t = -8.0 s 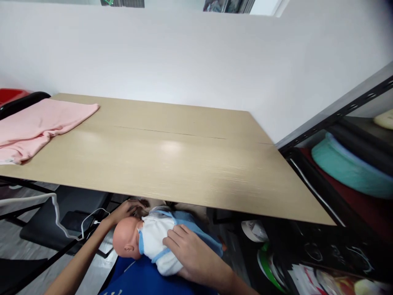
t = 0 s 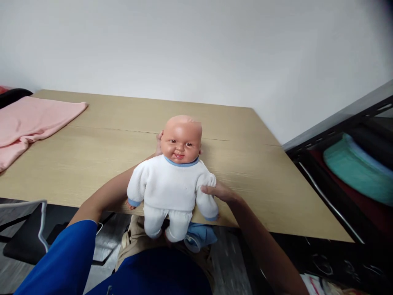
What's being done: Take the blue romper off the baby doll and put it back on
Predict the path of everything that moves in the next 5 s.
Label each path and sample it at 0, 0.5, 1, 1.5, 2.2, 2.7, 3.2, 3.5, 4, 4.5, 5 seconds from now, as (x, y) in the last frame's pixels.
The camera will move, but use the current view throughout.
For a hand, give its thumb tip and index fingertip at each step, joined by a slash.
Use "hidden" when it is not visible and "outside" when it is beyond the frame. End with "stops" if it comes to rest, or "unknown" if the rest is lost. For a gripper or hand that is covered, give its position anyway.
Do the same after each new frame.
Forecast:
baby doll in white clothes: (172, 193) (174, 178) (176, 159) (176, 159) (177, 154) (177, 154) (177, 157) (177, 155) stops
right hand: (197, 188)/(188, 179) (194, 160)/(190, 159) (198, 155)/(201, 150) (199, 159)/(204, 154) (199, 160)/(206, 150) (200, 160)/(205, 152) (200, 160)/(205, 152) (200, 161)/(205, 152) (200, 161)/(205, 151) (200, 160)/(205, 152) (200, 160)/(207, 148)

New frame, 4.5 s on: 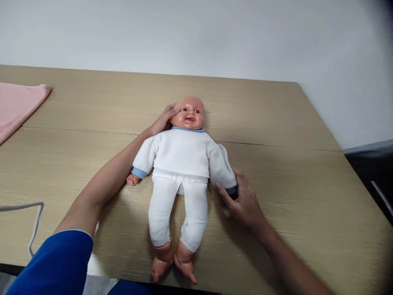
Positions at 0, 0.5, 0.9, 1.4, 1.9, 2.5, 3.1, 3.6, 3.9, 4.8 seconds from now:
left hand: (180, 104)/(180, 105) (179, 103)/(181, 108) (177, 120)/(172, 123) outside (187, 254)/(182, 229) (170, 263)/(172, 241) outside outside outside outside
right hand: (216, 183)/(223, 166) (216, 182)/(228, 161) (242, 180)/(249, 162) outside/(201, 294) (198, 266)/(194, 262) (218, 268)/(221, 262) outside outside outside outside/(180, 292)

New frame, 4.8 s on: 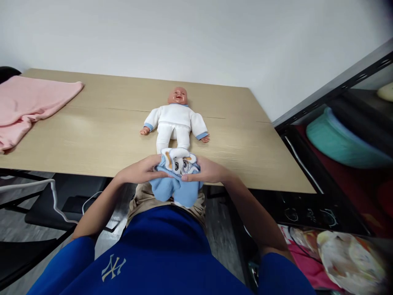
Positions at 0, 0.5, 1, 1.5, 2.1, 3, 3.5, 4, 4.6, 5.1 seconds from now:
light blue romper: (176, 180) (175, 190) (174, 184) (173, 175) (170, 170) (171, 160) (177, 159) (183, 155) (187, 142) (186, 142)
left hand: (173, 178)/(175, 173) (162, 189)/(161, 183) (152, 195)/(156, 191) (159, 174)/(158, 174) (159, 164)/(156, 160) (159, 156)/(159, 152) (159, 144)/(157, 147) (180, 158)/(179, 152) (183, 153)/(189, 152) (176, 157)/(180, 155)
right hand: (179, 177)/(175, 164) (175, 180)/(167, 169) (179, 173)/(172, 172) unknown

